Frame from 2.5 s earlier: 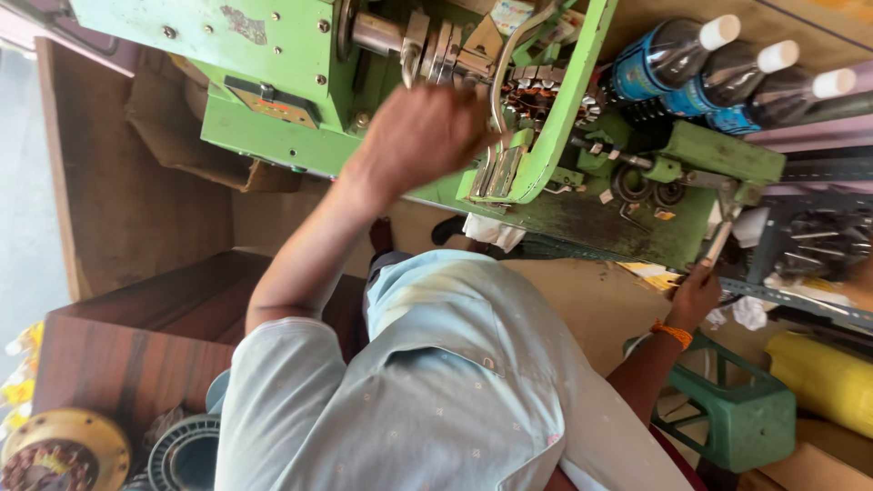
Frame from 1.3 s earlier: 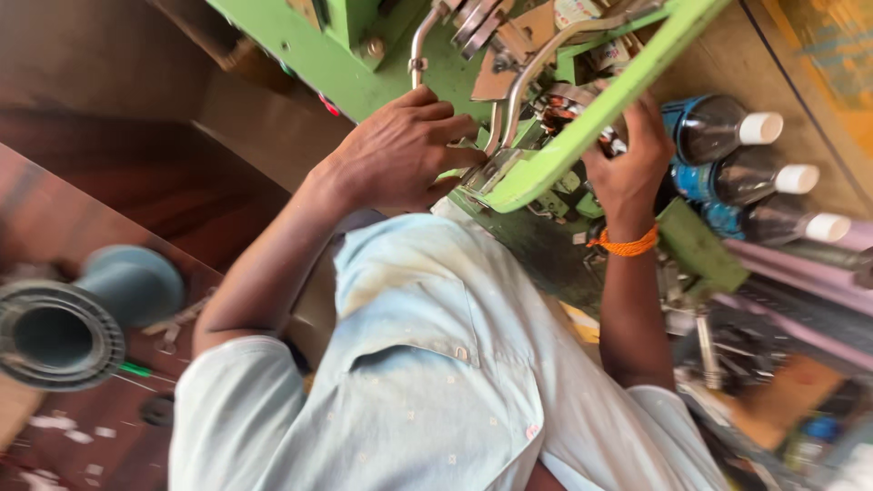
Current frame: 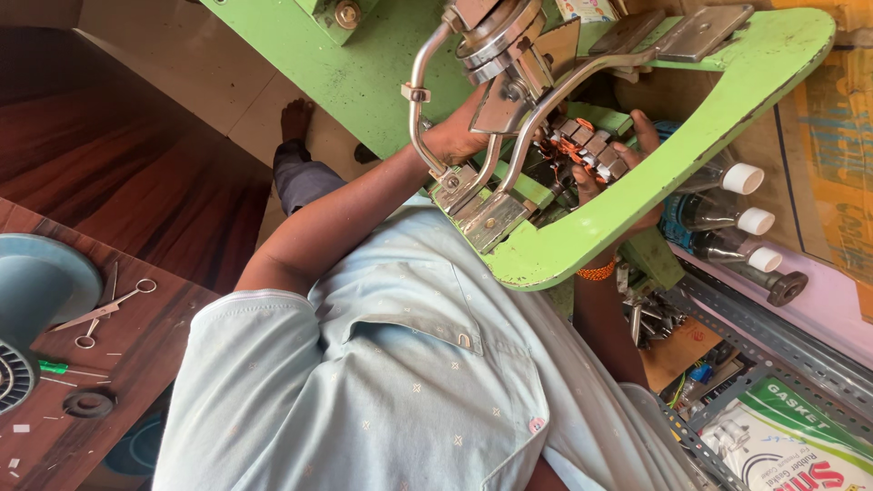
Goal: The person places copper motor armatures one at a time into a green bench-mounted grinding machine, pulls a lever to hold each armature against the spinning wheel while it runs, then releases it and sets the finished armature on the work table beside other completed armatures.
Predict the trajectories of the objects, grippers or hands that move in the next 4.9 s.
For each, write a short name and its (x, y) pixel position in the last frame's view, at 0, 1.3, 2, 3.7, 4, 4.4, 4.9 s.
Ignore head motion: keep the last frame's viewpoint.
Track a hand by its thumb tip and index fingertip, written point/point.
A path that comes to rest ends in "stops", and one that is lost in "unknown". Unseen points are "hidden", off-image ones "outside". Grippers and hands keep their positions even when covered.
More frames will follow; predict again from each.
copper-wound motor armature: (584, 147) (554, 113) (554, 113) (568, 82) (565, 74) (578, 62) (566, 70)
steel lever handle: (636, 325) (636, 325) (588, 322) (597, 322) stops
curved steel winding arm: (415, 93) (415, 93) (415, 93) hidden (411, 15) (412, 43) (404, 49)
left hand: (530, 131)/(536, 79) (503, 99)/(494, 32) (510, 85)/(518, 53) unknown
right hand: (577, 162)/(619, 145) (634, 213)/(653, 192) (593, 339)/(560, 332) (545, 112)/(570, 83) (541, 103)/(574, 82) (561, 85)/(582, 72) (552, 91)/(572, 76)

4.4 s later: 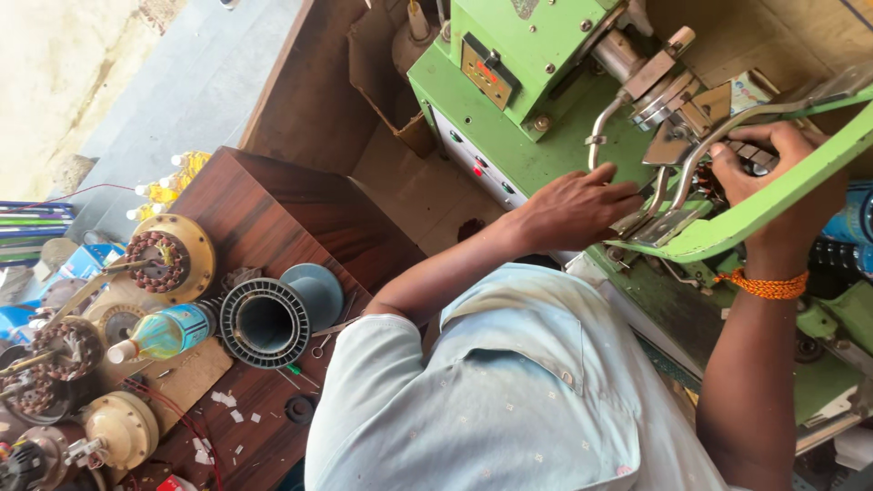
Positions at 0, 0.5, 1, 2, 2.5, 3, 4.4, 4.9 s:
copper-wound motor armature: (743, 161) (731, 170) (751, 177) (784, 270) (742, 231) (726, 179) (720, 170) (724, 163)
curved steel winding arm: (596, 139) (592, 140) (589, 142) (589, 142) (589, 142) (585, 146) (611, 121) (611, 121)
left hand: (615, 240)/(624, 210) (621, 243)/(637, 211) (470, 78)/(469, 59) outside (470, 113)/(473, 106) (596, 259)/(622, 225) (410, 149)/(411, 139) (418, 231)/(413, 226)
right hand: (726, 164)/(746, 152) (718, 172)/(737, 158) (727, 166)/(742, 158) (745, 239)/(758, 235) (722, 186)/(733, 175) (728, 163)/(737, 152) (742, 159)/(740, 153) (742, 158)/(739, 146)

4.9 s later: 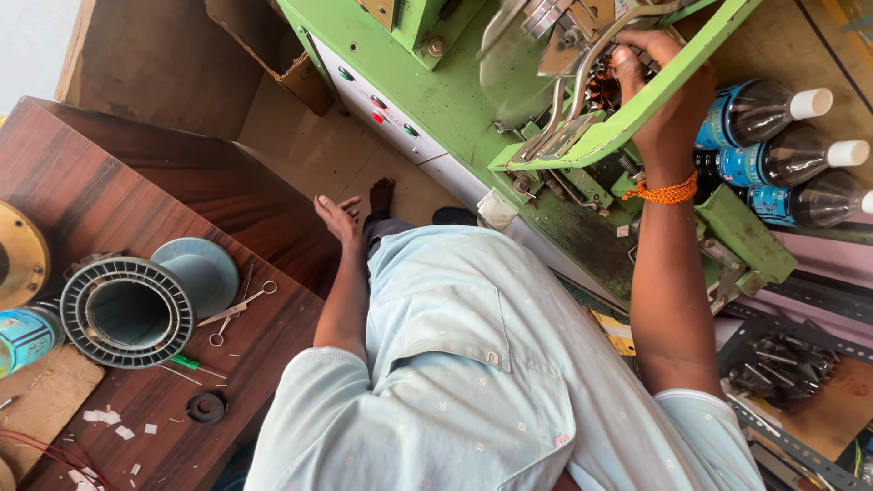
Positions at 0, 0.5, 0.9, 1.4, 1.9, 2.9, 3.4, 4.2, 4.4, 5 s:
copper-wound motor armature: (611, 79) (617, 76) (635, 94) (632, 89) (625, 86) (620, 84) (624, 86) (614, 82) stops
left hand: (318, 185)/(313, 182) (346, 157)/(328, 147) (407, 179)/(400, 163) (416, 197)/(415, 188) (417, 195)/(415, 189) (413, 171)/(413, 186) (413, 170)/(413, 186) stops
right hand: (628, 59)/(624, 46) (652, 49)/(638, 62) (698, 91)/(663, 80) (670, 113)/(660, 91) (654, 126)/(663, 97) (638, 111)/(661, 93) (625, 112)/(650, 104) (626, 129)/(649, 116) (625, 125)/(642, 123) (629, 125)/(643, 115)

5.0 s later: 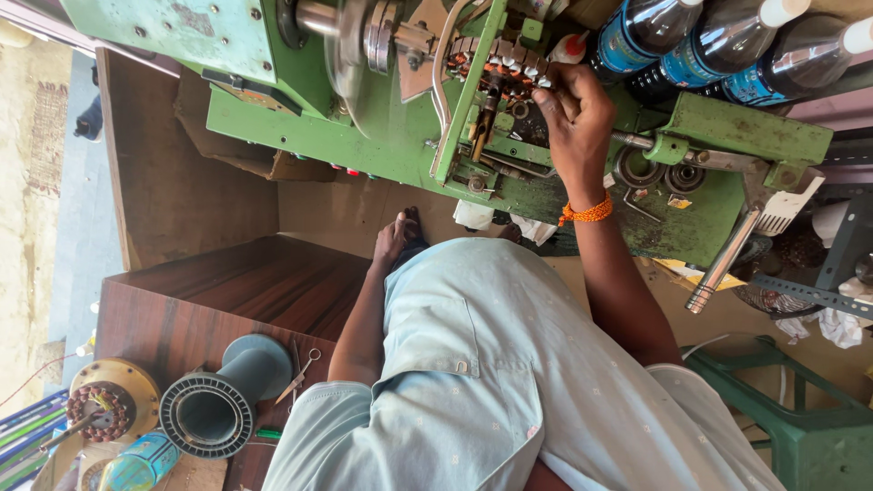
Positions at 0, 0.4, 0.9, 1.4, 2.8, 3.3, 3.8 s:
left hand: (405, 207)/(417, 220) (401, 208)/(414, 220) (396, 210)/(410, 220) (415, 227)/(411, 223) (410, 227)/(406, 223) (317, 232)/(321, 219) (285, 401)/(290, 368)
right hand: (535, 90)/(547, 72) (561, 55)/(544, 31) outside/(541, 11) (556, 3)/(553, 30) (573, 3)/(570, 32) (691, 25)/(671, 26) outside

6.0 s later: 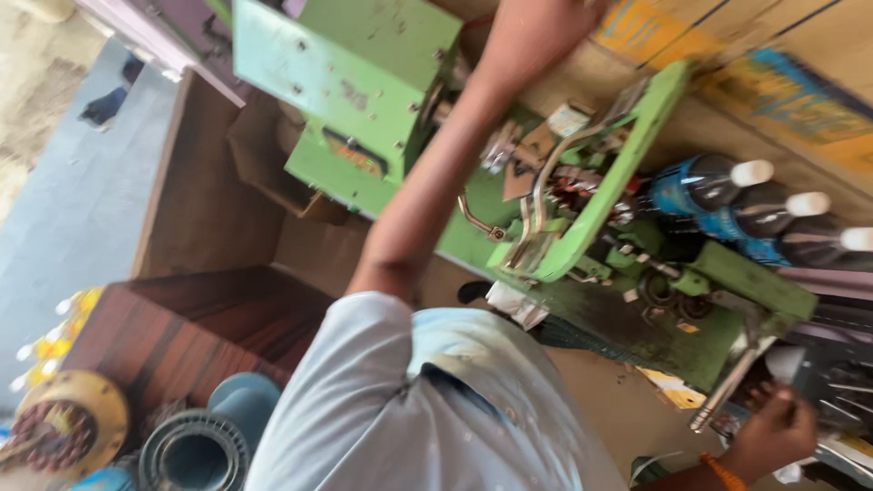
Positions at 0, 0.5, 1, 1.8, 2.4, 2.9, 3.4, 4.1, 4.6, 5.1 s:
steel lever handle: (726, 389) (757, 380) (784, 390) (784, 390) (784, 390) (784, 390) (747, 400) (724, 398) (738, 362) (706, 411)
curved steel winding arm: (467, 211) (478, 183) (489, 195) (456, 186) stops
left hand: (609, 9)/(587, 20) (501, 283)/(516, 243) (512, 288)/(522, 247) (523, 298)/(526, 256) (509, 269)/(516, 256) (508, 219)/(512, 196) (477, 253)/(489, 247) (545, 202)/(585, 148) (545, 205)/(572, 133) (477, 236)/(492, 208)
right hand: (785, 395)/(773, 391) (773, 409)/(751, 414) outside (604, 202)/(623, 167) (595, 189)/(614, 158) (763, 288)/(759, 282) (758, 418)/(725, 427) (751, 375)/(743, 363) (701, 334)/(692, 323) (700, 243)/(693, 238)

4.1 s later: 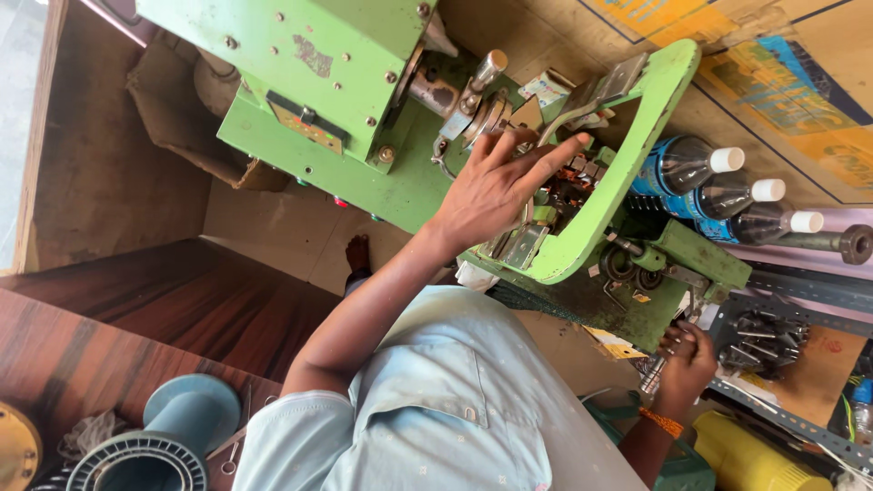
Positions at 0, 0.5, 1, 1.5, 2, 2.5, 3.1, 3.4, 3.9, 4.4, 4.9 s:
copper-wound motor armature: (580, 175) (580, 175) (580, 175) (569, 174) (565, 181) (562, 182) (560, 178) (561, 171) (571, 176) stops
steel lever handle: (666, 357) (686, 330) (669, 384) stops
left hand: (527, 184)/(579, 129) (526, 185)/(563, 110) (451, 217)/(469, 188) (456, 220)/(487, 193) (430, 215)/(436, 187) (341, 227)/(340, 218) (335, 242)/(332, 226) (322, 247)/(318, 235) (378, 253)/(373, 246) (389, 272)/(388, 265) (387, 277)/(386, 269)
right hand: (688, 335)/(681, 325) (652, 303)/(644, 293) (673, 226)/(664, 220) (551, 166)/(556, 144) (550, 165)/(557, 146) (555, 172)/(562, 151) (559, 151)/(556, 141) (571, 142)/(558, 139) (628, 136)/(588, 131) (614, 148)/(586, 142) (618, 147)/(600, 162)

